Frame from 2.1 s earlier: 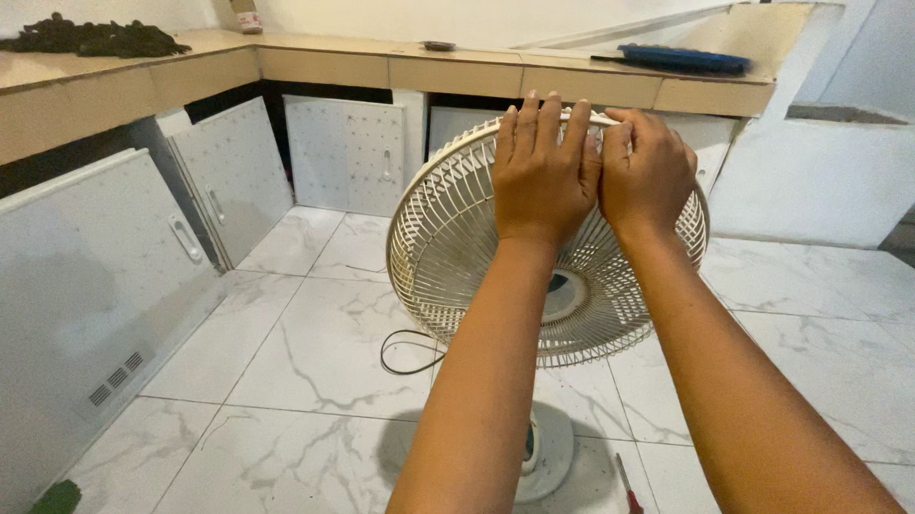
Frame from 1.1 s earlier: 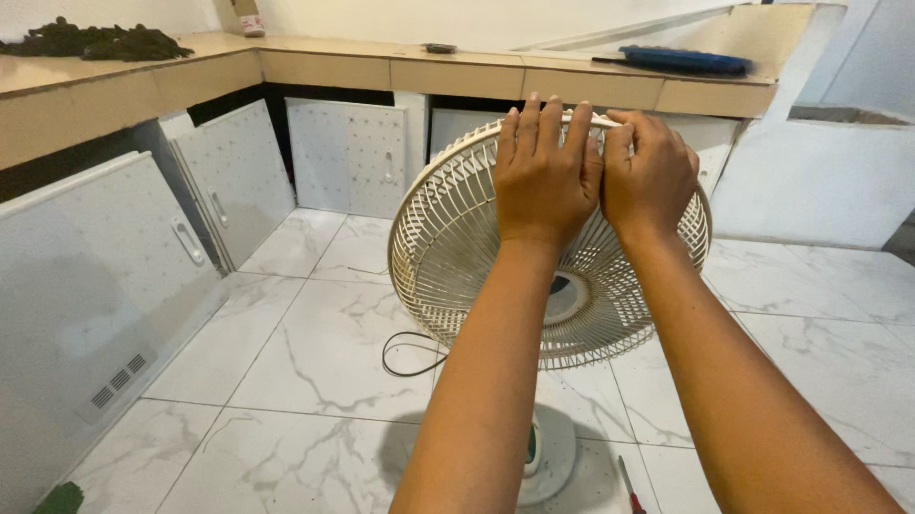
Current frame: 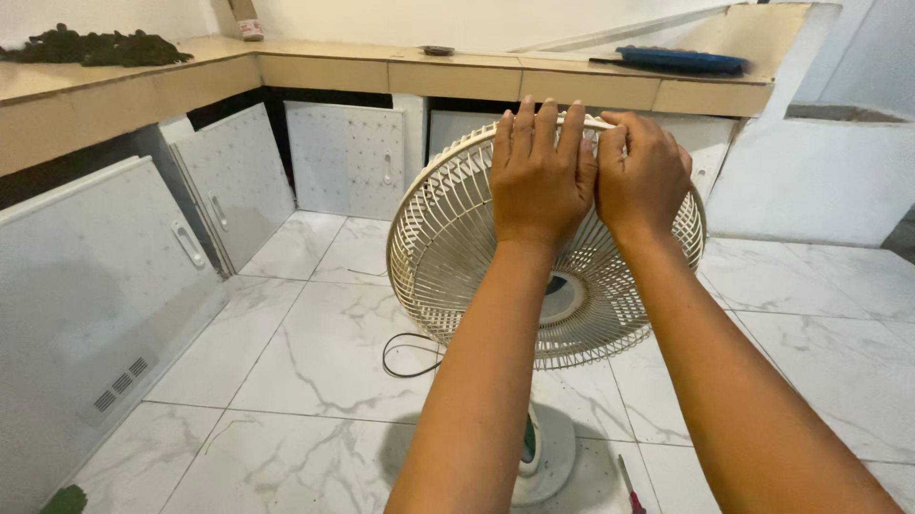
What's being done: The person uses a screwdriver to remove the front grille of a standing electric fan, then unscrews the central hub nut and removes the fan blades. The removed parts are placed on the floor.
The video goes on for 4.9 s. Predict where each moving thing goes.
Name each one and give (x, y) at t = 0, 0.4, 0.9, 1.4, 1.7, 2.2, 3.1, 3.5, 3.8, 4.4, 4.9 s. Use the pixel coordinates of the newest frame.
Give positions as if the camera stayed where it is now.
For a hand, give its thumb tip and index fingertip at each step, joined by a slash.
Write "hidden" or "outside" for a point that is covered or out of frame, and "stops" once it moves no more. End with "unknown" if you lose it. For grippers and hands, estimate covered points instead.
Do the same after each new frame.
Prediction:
red and clear handled screwdriver: (632, 497) (632, 497) (632, 497) (632, 497) (632, 497) (635, 508) (695, 381) (768, 186) (592, 102) (369, 210) (357, 218)
white standing electric fan: (548, 281) (546, 289) (521, 278) (521, 278) (521, 278) (521, 278) (521, 278) (521, 278) (521, 278) (521, 278) (528, 261)
left hand: (585, 139)/(575, 102) (599, 190)/(609, 133) (637, 289)/(623, 217) (677, 416)/(677, 364) (637, 511)/(650, 462) outside (654, 449)/(688, 399) (689, 329)/(742, 226) (594, 262)/(555, 125) (349, 226)/(344, 212) (376, 221)/(384, 213)
right hand: (615, 127)/(604, 120) (612, 162)/(631, 127) (639, 245)/(649, 190) (684, 384)/(693, 354) (637, 487)/(650, 467) outside (672, 426)/(678, 408) (699, 262)/(713, 232) (555, 192)/(570, 163) (418, 270)/(430, 254) (428, 270)/(445, 247)

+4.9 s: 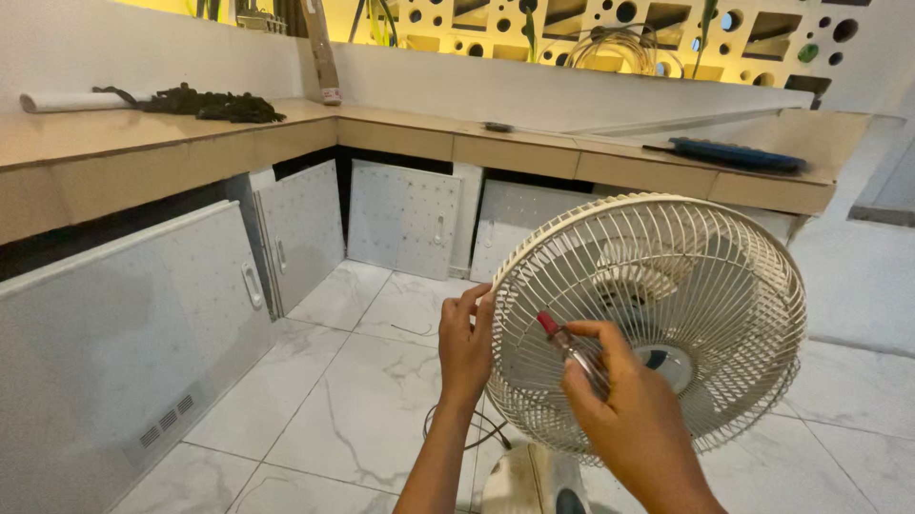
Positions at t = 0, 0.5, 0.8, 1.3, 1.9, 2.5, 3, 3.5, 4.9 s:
red and clear handled screwdriver: (550, 327) (605, 285) (605, 287) (601, 285) (587, 270) (586, 287) (586, 278) (586, 302) (591, 307)
left hand: (489, 299)/(491, 289) (530, 255)/(525, 244) (529, 249)/(529, 259) (524, 247)/(523, 264) (521, 251)/(523, 258) (519, 251)/(521, 258) (518, 251)/(522, 260) (519, 253)/(521, 259) (523, 257)/(524, 265)
right hand: (564, 364)/(575, 340) (608, 325)/(622, 288) (607, 333)/(621, 297) (613, 337)/(619, 304) (578, 291)/(593, 272) (585, 319)/(594, 292) (578, 306)/(589, 281) (586, 343)/(596, 310) (592, 342)/(604, 318)

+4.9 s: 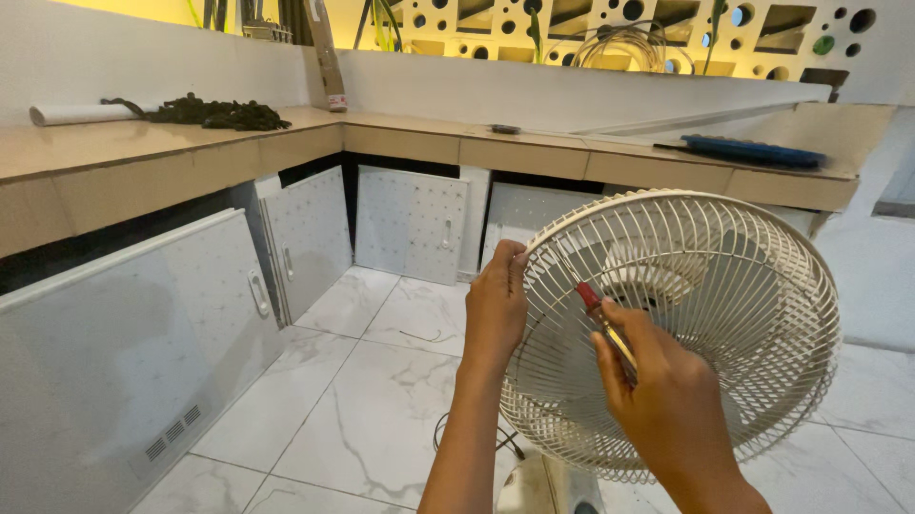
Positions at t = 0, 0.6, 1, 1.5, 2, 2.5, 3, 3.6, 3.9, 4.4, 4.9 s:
red and clear handled screwdriver: (589, 297) (574, 219) (591, 284) (587, 303) (586, 300) (587, 279) (578, 222) (542, 186) (573, 185) (636, 218) (760, 240)
left hand: (524, 251)/(526, 259) (523, 250)/(526, 259) (525, 249)/(524, 244) (528, 241)/(533, 240) (528, 242)/(527, 248) (532, 244)/(531, 251) (531, 248)/(534, 254) (548, 265)/(532, 241) (551, 278)/(528, 234) (542, 280)/(528, 230) (692, 296)/(629, 218)
right hand: (597, 337)/(608, 312) (575, 220)/(595, 210) (588, 319)/(604, 287) (595, 351)/(607, 308) (594, 347)/(606, 315) (593, 316)/(601, 295) (578, 231)/(599, 209) (544, 169)/(541, 179) (578, 154)/(591, 166) (656, 214)/(670, 213) (776, 279)/(800, 244)

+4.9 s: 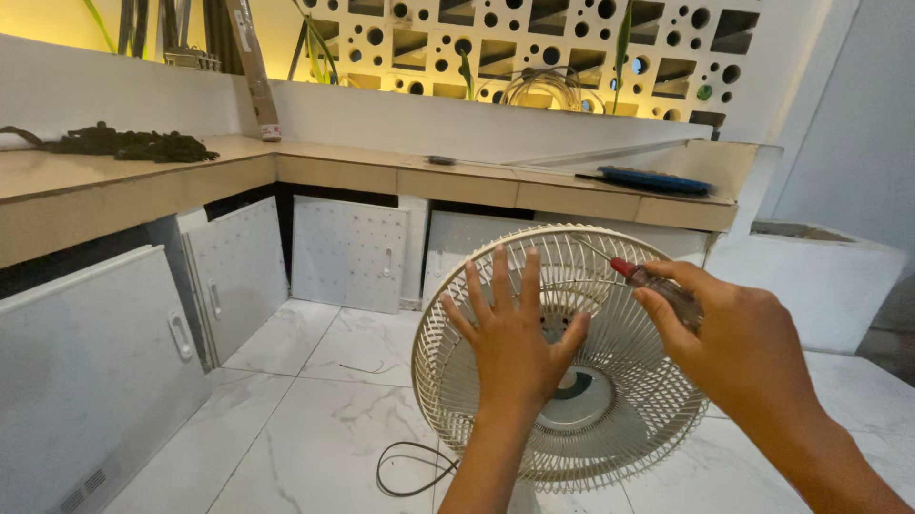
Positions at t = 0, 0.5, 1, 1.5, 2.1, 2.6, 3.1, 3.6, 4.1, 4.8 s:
red and clear handled screwdriver: (626, 270) (652, 286) (644, 284) (637, 282) (667, 225) (630, 295) (645, 319) (650, 293) (642, 278) (647, 204)
left hand: (585, 317)/(531, 253) (625, 342)/(572, 257) (659, 331)/(585, 247) (634, 341)/(600, 247) (637, 346)/(605, 255) (630, 325)/(597, 248) (647, 344)/(589, 252) (645, 353)/(592, 252) (633, 348)/(593, 256) (621, 344)/(592, 260)
right hand: (638, 301)/(655, 272) (664, 307)/(674, 297) (656, 303)/(659, 285) (641, 307)/(650, 289) (691, 217)/(697, 222) (635, 323)/(643, 294) (654, 347)/(663, 320) (661, 314)/(667, 300) (648, 292)/(657, 286) (660, 178)/(674, 194)

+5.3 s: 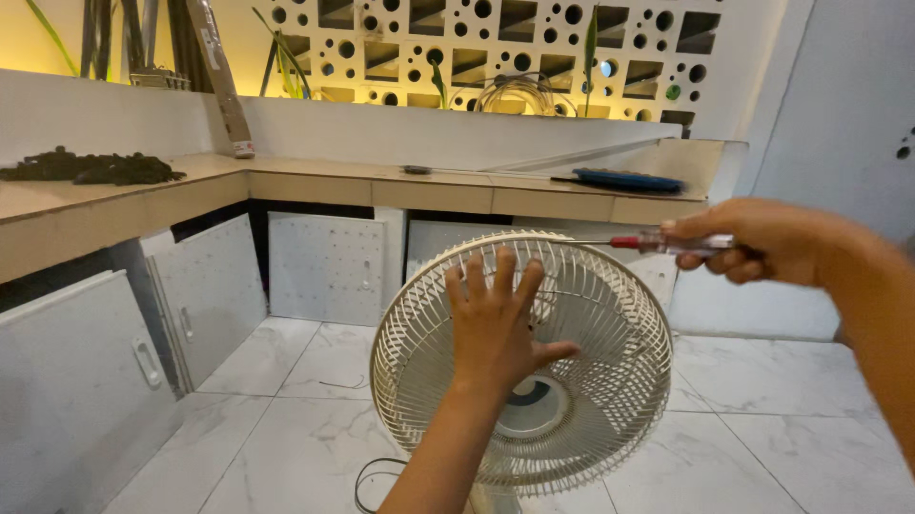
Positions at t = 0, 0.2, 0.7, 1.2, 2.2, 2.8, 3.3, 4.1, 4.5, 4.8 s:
red and clear handled screwdriver: (629, 243) (612, 279) (552, 271) (547, 263) (542, 277) (617, 297) (688, 355) (691, 364) (680, 369) (686, 361)
left hand: (576, 351)/(532, 264) (591, 345)/(527, 263) (585, 348)/(523, 263) (585, 355)/(533, 267) (506, 291)/(502, 271) (521, 241)/(475, 233) (646, 354)/(633, 288) (662, 339)/(617, 292) (659, 341)/(621, 306) (660, 340)/(622, 307)
right hand: (664, 229)/(678, 260) (640, 294)/(635, 293) (563, 286)/(578, 264) (567, 275)/(580, 264) (551, 303)/(562, 287) (627, 330)/(635, 305) (703, 379)/(701, 362) (703, 385)/(705, 374) (695, 395)/(691, 378) (704, 382)/(694, 367)

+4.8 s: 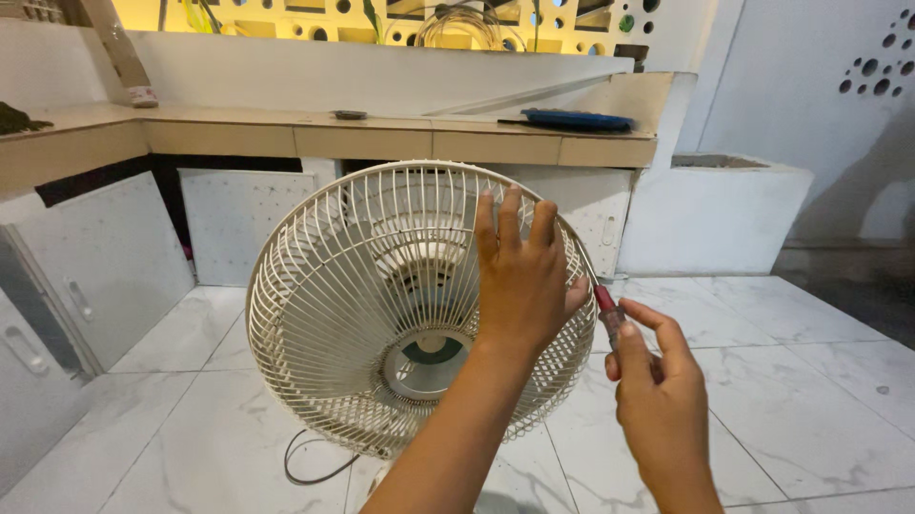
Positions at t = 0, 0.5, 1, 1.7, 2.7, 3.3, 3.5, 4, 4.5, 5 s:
red and clear handled screwdriver: (606, 301) (652, 231) (630, 287) (588, 405) (584, 414) (616, 371) (619, 379) (580, 435) (540, 460) (526, 469)
left hand: (582, 279)/(540, 244) (581, 279)/(540, 236) (568, 283)/(514, 227) (574, 326)/(584, 289) (580, 335)/(586, 286) (581, 329)/(592, 285) (570, 335)/(580, 290) (559, 374)/(588, 300) (465, 445)/(499, 389) (465, 507)/(447, 454)
right hand: (622, 325)/(617, 308) (687, 208)/(683, 236) (659, 286)/(647, 320) (607, 429)/(574, 421) (599, 424)/(567, 424) (647, 384)/(640, 403) (652, 387)/(638, 405) (598, 459)/(562, 462) (556, 477)/(529, 492) (542, 482)/(518, 503)

